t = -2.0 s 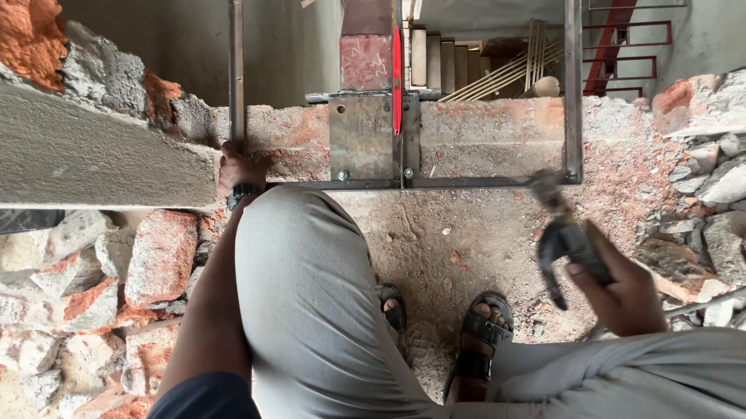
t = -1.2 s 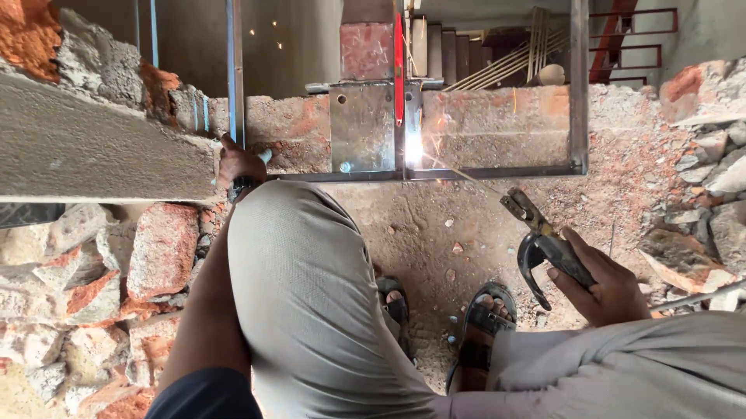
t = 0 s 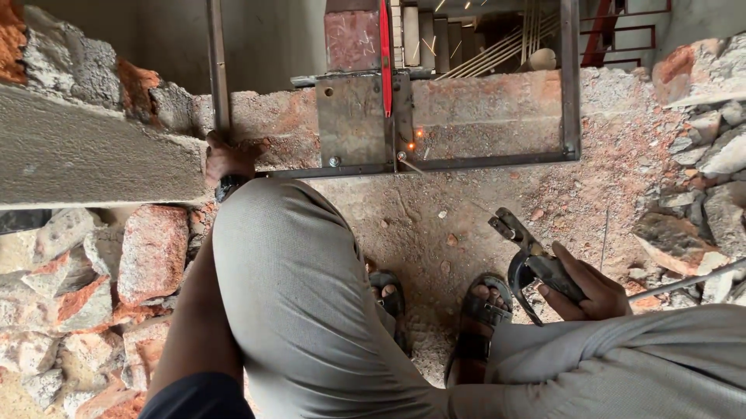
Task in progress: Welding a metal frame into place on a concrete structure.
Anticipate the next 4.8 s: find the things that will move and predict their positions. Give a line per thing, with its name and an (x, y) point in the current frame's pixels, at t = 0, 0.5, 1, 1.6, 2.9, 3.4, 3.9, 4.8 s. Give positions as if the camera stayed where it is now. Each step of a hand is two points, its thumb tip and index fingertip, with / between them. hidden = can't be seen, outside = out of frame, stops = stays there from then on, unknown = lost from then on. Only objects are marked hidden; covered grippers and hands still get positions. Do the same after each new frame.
right hand: (544, 291)/(558, 246) (533, 290)/(547, 245) (534, 294)/(549, 247) (532, 294)/(547, 246) (535, 294)/(549, 247) (528, 293)/(542, 248) (527, 291)/(541, 245) (525, 287)/(537, 249)

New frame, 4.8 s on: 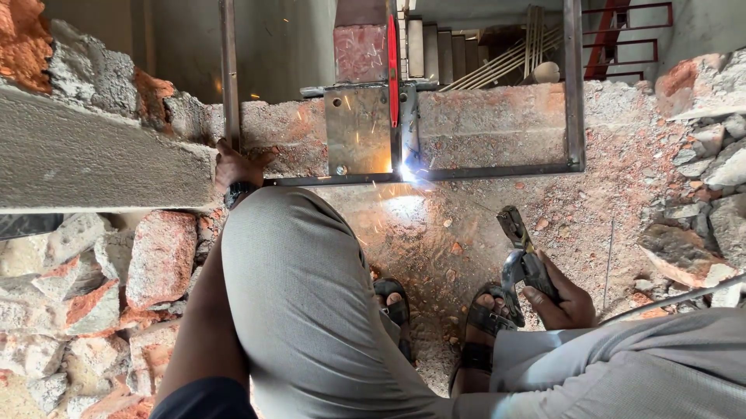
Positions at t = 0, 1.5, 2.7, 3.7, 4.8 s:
right hand: (528, 292)/(539, 255) (519, 293)/(531, 261) (516, 293)/(527, 257) (519, 288)/(514, 264) (523, 281)/(512, 273)

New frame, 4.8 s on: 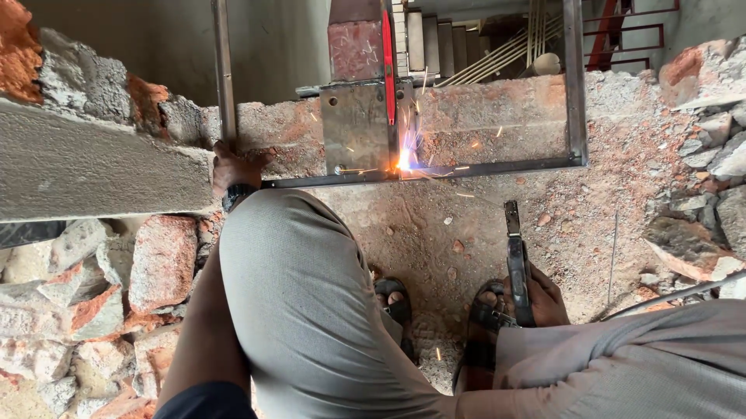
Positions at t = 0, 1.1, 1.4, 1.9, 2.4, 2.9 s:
right hand: (525, 277)/(513, 269) (519, 294)/(533, 258) (508, 297)/(524, 258) (510, 289)/(519, 252) (512, 286)/(518, 250) (517, 283)/(511, 252)

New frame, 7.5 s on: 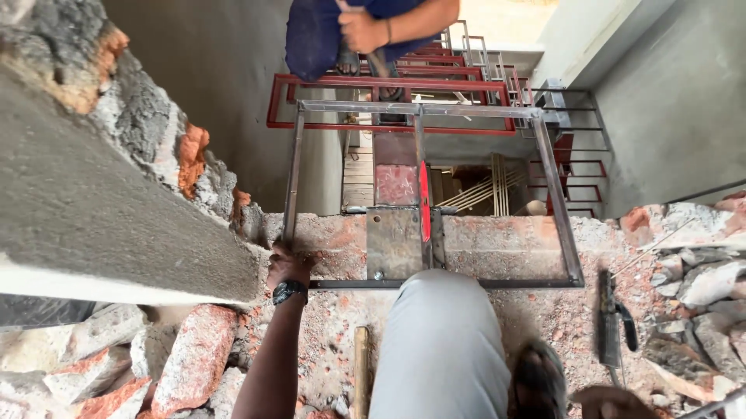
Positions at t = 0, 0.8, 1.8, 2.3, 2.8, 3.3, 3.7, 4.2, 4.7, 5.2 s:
left hand: (318, 260)/(274, 246) (298, 279)/(269, 262) (291, 242)/(268, 244) (294, 242)/(267, 238) (294, 241)/(269, 237) (290, 237)/(265, 233) stops

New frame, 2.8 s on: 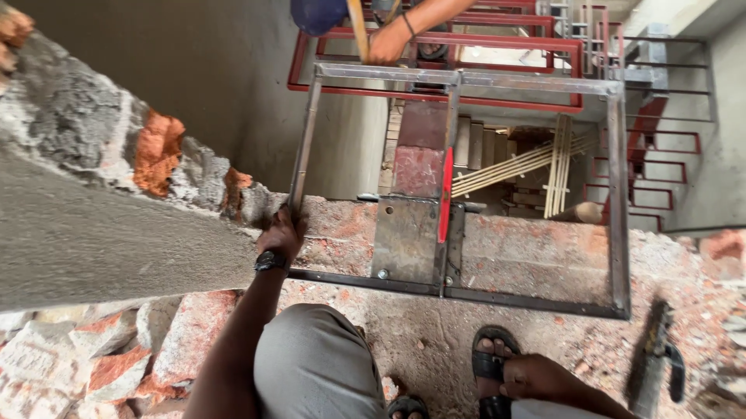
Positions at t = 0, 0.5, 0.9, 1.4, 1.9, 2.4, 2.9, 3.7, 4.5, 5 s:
right hand: (507, 392)/(514, 387) (492, 392)/(498, 382) (488, 391)/(495, 382) (487, 391)/(493, 381) (488, 391)/(496, 382) (489, 391)/(497, 383) (488, 391)/(496, 382) (491, 389)/(497, 382) (432, 253)/(447, 230) (429, 244)/(449, 218)

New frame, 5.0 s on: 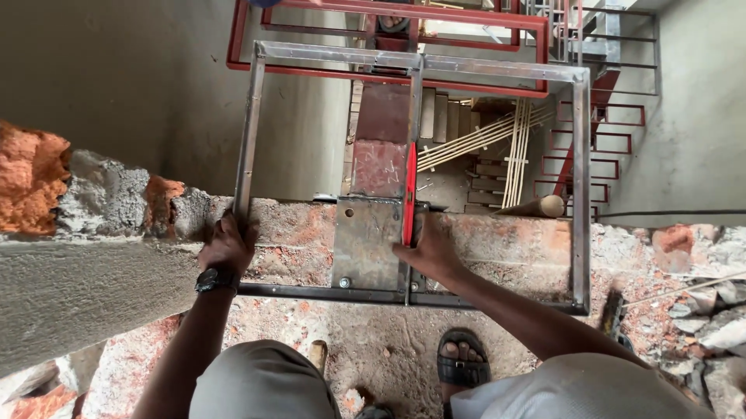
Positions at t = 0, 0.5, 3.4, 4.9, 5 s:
black welding electrode holder: (613, 320) (613, 320) (570, 323) (546, 221) (541, 207)
red spirit level: (409, 194) (410, 199) (600, 164) stops
left hand: (256, 227)/(229, 218) (258, 232)/(229, 221) (261, 218)/(259, 199) (325, 140)/(312, 99) (357, 114)/(347, 73)
right hand: (396, 246)/(417, 216) (415, 226)/(422, 206) (531, 348)/(560, 343) (501, 238)/(498, 233) (489, 236)/(488, 231)

